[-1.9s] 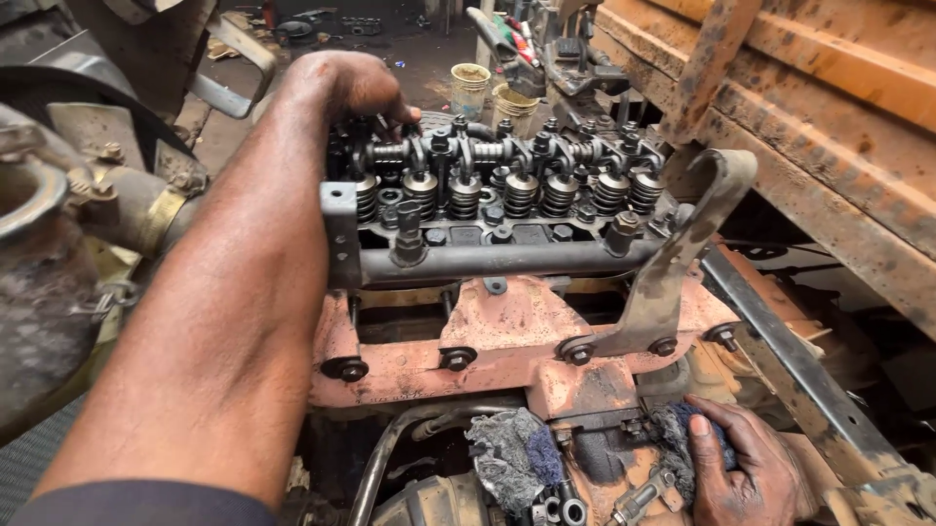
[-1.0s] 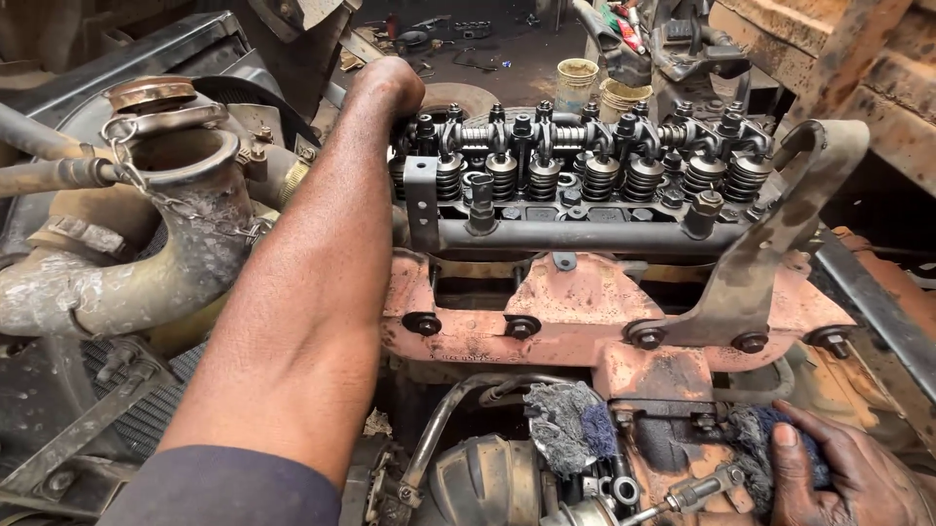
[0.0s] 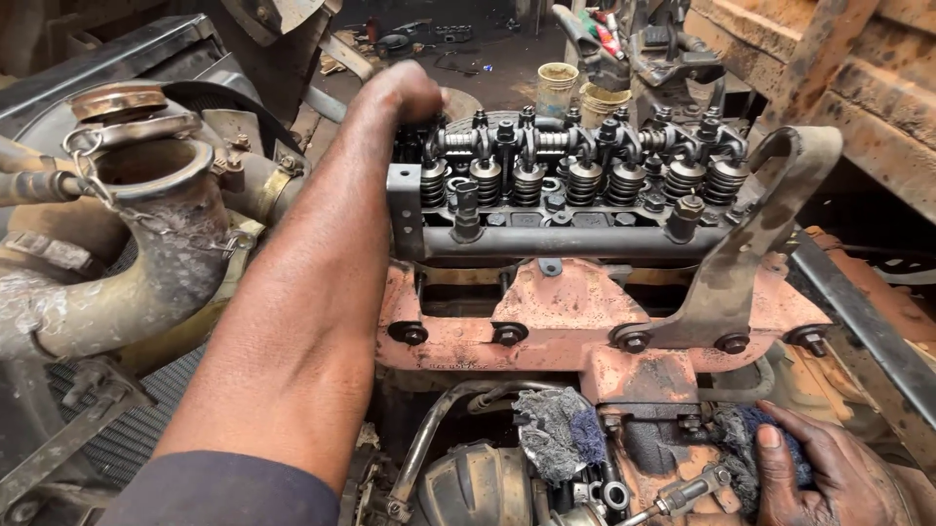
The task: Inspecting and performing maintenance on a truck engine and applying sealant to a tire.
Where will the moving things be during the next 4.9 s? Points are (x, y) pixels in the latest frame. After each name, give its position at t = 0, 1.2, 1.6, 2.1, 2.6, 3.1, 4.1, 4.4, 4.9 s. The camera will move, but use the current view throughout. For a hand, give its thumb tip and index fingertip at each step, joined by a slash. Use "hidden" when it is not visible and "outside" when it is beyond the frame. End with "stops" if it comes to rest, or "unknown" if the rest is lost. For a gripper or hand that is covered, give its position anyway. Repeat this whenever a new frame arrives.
dark blue rag: (752, 444) (756, 454) (757, 450) (754, 452) (754, 451) (755, 454) (766, 460) (760, 456) (756, 444)
left hand: (417, 99)/(407, 96) (453, 111)/(429, 106) (389, 101)/(382, 97) (390, 100)/(384, 96) (392, 106)/(380, 104) (445, 103)/(422, 112) (453, 116)/(430, 120) (435, 115)/(415, 116) (460, 84)/(436, 87)
right hand: (765, 425)/(775, 408) (771, 437)/(776, 415) (772, 428)/(780, 420) (769, 435)/(776, 421) (771, 439)/(779, 416) (774, 430)/(778, 422) (784, 438)/(791, 429) (779, 434)/(783, 422) (768, 425)/(771, 415)

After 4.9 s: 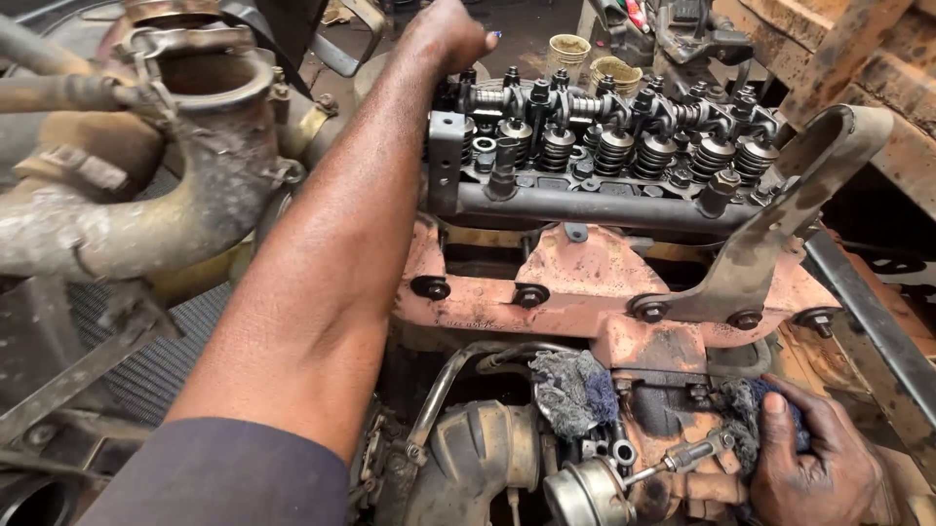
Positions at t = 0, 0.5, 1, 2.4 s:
dark blue rag: (758, 413) (752, 408) (740, 406) (733, 414)
left hand: (491, 35)/(464, 37) (454, 117)/(481, 93) outside outside

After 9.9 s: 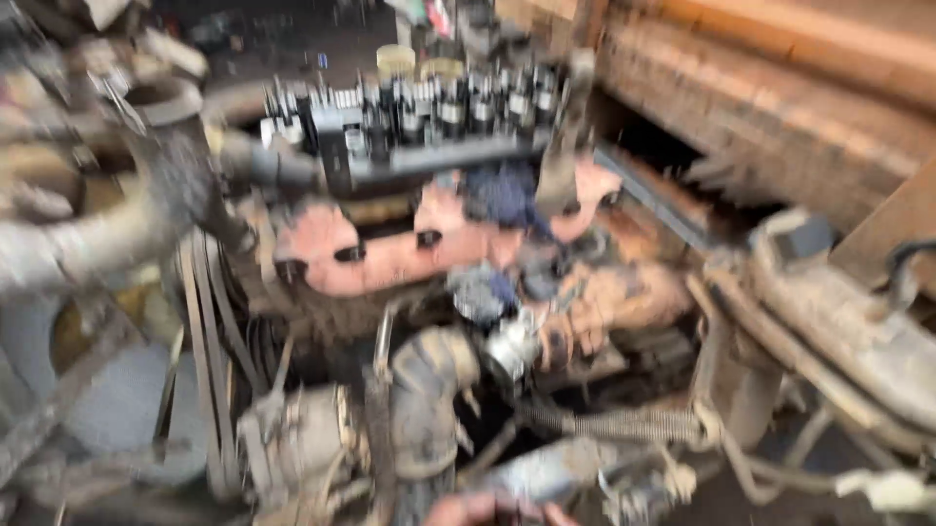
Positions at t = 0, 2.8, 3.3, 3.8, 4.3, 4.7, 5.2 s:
small metal banjo bolt: hidden (514, 525) outside (496, 516) (495, 517) (487, 498) (480, 487)
left hand: (522, 524)/(531, 509) outside/(537, 515) outside outside/(523, 522) outside/(520, 517) (485, 506)/(517, 505) (474, 488)/(506, 499)

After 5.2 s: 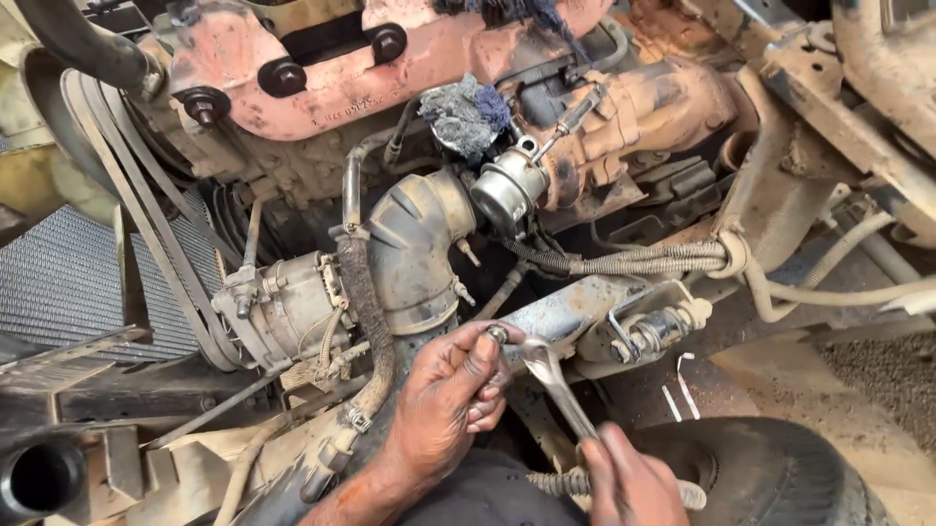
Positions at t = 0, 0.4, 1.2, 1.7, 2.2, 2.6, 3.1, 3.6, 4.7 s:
small metal banjo bolt: (496, 336) (500, 335) (510, 359) (511, 358) (524, 363) (530, 332) (518, 334) stops
steel ring spanner: (567, 402) (678, 416) (650, 461) (655, 421) (646, 383) (630, 393) (579, 361) (577, 359) (583, 354)
left hand: (489, 338)/(526, 344) (494, 339)/(524, 330) (527, 388)/(533, 352) (512, 375)/(525, 354) (527, 363)/(538, 349) (542, 341)/(539, 326) (516, 343)/(515, 325) (520, 344)/(517, 329) (515, 345)/(509, 336)
right hand: (599, 454)/(605, 454) (664, 453)/(640, 458) (602, 430)/(597, 399) (636, 447)/(622, 411) (640, 419)/(624, 393) (632, 434)/(623, 413) (604, 404)/(593, 352) (596, 388)/(582, 340) (607, 390)/(582, 343)

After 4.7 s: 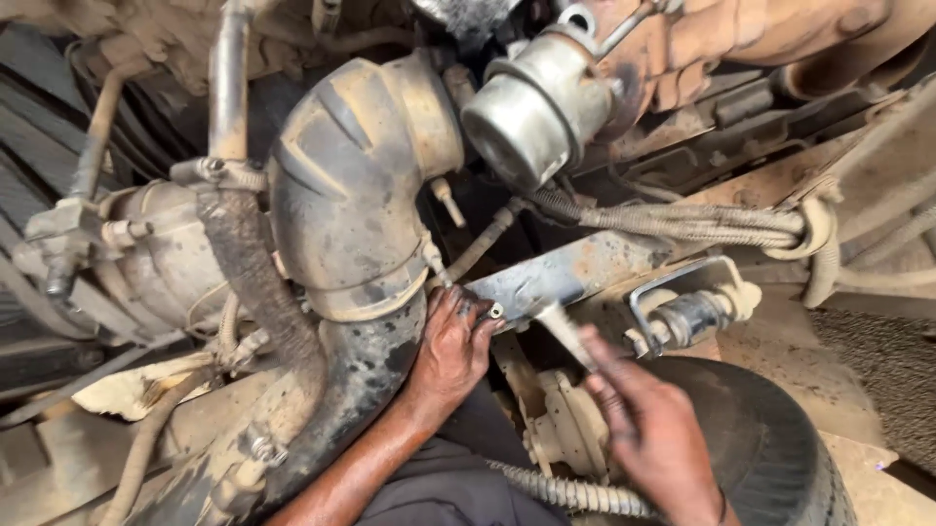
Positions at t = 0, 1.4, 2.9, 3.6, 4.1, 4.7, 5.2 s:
small metal banjo bolt: (494, 310) (493, 306) (492, 304) (490, 307) (490, 314) (501, 321) (460, 370)
steel ring spanner: (573, 343) (568, 334) (575, 326) (561, 339) (563, 349) (689, 448) outside
left hand: (487, 318)/(481, 305) (492, 321)/(488, 304) (492, 321)/(487, 304) (496, 324)/(487, 296) (494, 324)/(488, 308) (510, 336)/(497, 318) (458, 374)/(475, 353)
right hand: (596, 389)/(574, 331) (588, 382)/(582, 324) (583, 392)/(580, 338) (576, 386)/(576, 332) (577, 387)/(574, 333) outside/(753, 472) outside

